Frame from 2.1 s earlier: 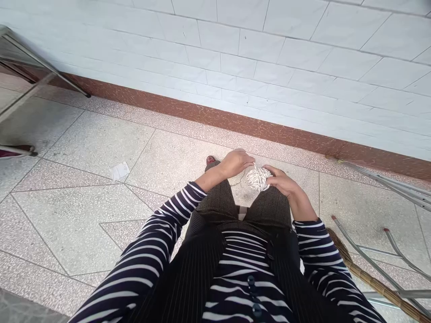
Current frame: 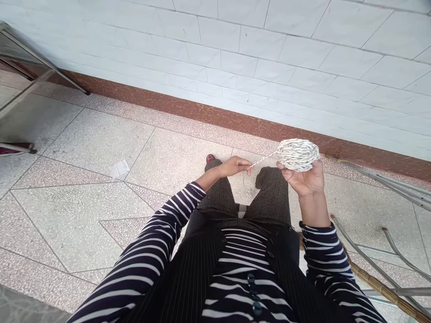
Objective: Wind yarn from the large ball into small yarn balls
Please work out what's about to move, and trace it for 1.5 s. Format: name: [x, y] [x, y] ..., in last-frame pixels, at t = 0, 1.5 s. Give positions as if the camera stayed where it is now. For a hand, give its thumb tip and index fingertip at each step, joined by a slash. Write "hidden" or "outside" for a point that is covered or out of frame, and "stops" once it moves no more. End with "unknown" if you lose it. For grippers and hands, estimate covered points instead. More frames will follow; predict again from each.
white yarn ball: [298, 154] [277, 153]
left hand: [253, 170]/[252, 175] [268, 158]/[269, 161]
right hand: [309, 156]/[290, 146] [283, 157]/[277, 144]

